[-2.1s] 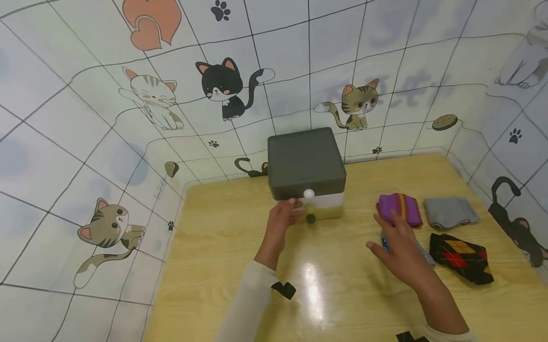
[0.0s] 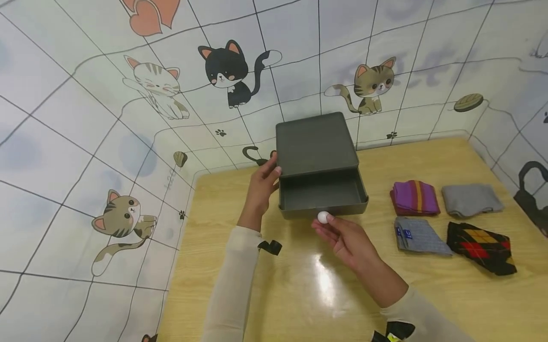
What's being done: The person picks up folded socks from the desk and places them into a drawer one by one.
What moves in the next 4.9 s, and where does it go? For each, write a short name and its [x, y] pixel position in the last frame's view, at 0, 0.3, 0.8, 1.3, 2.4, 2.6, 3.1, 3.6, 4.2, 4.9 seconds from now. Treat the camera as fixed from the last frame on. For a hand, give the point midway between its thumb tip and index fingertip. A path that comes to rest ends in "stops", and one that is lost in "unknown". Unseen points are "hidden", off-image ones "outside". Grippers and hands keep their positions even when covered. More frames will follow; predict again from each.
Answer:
dark gray drawer with white knob: [323, 205] [325, 214] stops
blue-gray ribbed socks with blue logo: [420, 237] [420, 237] [420, 237] [409, 233] [398, 223] [396, 223] [398, 225] [411, 185] [313, 193] [296, 199]
right hand: [328, 217] [332, 227] [352, 230] [417, 221] [395, 231] [399, 231] [406, 236] [420, 195] [326, 200] [307, 206]

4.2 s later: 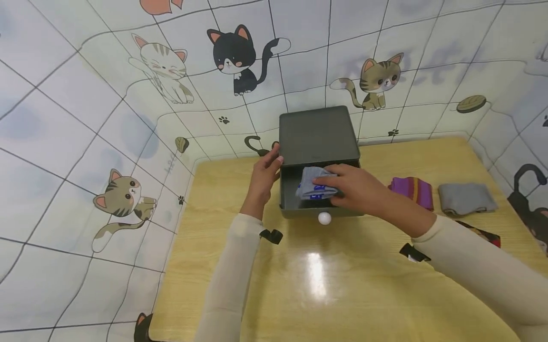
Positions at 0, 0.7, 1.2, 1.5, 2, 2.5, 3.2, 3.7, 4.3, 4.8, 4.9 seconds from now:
blue-gray ribbed socks with blue logo: [316, 184] [298, 189] [301, 184] [309, 176] stops
purple socks with orange stripe: [413, 191] [413, 191] [413, 191] [413, 191] [413, 191] [409, 187] [403, 184] [405, 185] [404, 186] [401, 149] [394, 145]
right hand: [328, 191] [308, 197] [310, 194] [322, 189] [409, 164] [411, 199] [402, 196] [407, 196] [415, 196] [416, 165] [408, 162]

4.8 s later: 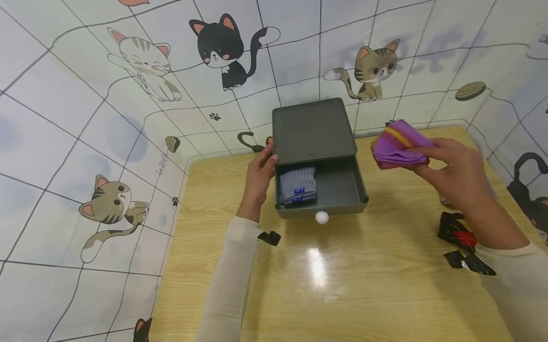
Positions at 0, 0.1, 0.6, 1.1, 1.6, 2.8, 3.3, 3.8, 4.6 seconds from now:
dark gray drawer with white knob: [322, 205] [322, 205] [322, 205] [322, 205] [322, 205] [323, 210] [320, 202] [316, 176] [316, 166]
purple socks with orange stripe: [400, 146] [392, 144] [339, 175] [333, 185] [330, 187] [334, 177] [334, 177] [334, 177] hidden
right hand: [415, 160] [407, 157] [356, 182] [349, 187] [343, 189] [334, 220] [326, 209] [322, 181] [327, 175]

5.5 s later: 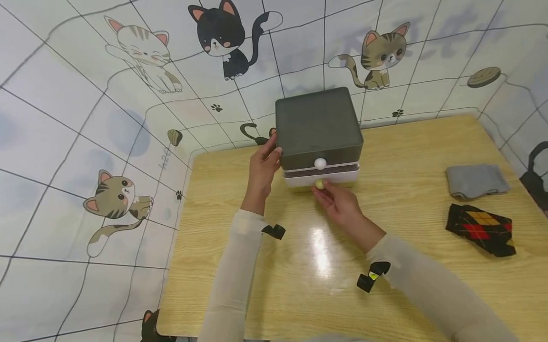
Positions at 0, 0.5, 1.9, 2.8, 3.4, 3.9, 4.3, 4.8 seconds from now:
white drawer with yellow knob: [321, 178] [322, 195] [325, 209] stops
black argyle socks: [480, 229] [480, 229] [480, 229] [479, 217] [480, 216] [473, 216] [447, 180] [359, 181]
right hand: [327, 182] [329, 205] [429, 210] [477, 221] [481, 226] [484, 229] [462, 195] [375, 190]

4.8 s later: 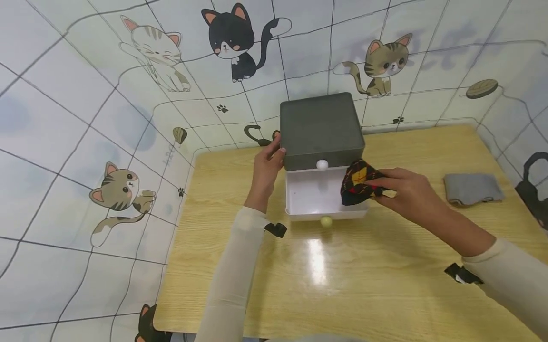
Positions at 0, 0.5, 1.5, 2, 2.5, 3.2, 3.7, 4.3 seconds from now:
white drawer with yellow knob: [325, 206] [325, 206] [325, 206] [325, 206] [325, 215] [325, 201] [322, 175] [323, 173]
yellow-green drawer with dark knob: hidden hidden hidden hidden hidden hidden [309, 189] [321, 187]
black argyle socks: [360, 182] [331, 193] [322, 193] [324, 187] [324, 187] [324, 187] hidden hidden
right hand: [375, 193] [344, 201] [331, 197] [354, 224] [337, 224] [330, 208] [328, 180] [328, 194]

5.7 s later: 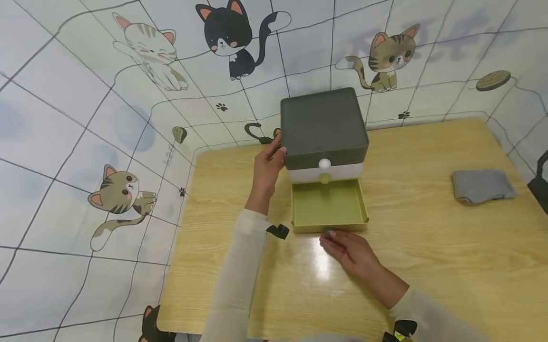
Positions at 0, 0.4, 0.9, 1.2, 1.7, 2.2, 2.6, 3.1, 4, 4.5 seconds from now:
plain gray socks: [482, 186] [482, 186] [482, 186] [482, 186] [480, 183] [475, 182] [446, 187] [394, 184] [326, 205] [327, 202]
right hand: [334, 234] [333, 238] [358, 238] [441, 196] [480, 189] [480, 193] [457, 196] [405, 196] [340, 210] [338, 214]

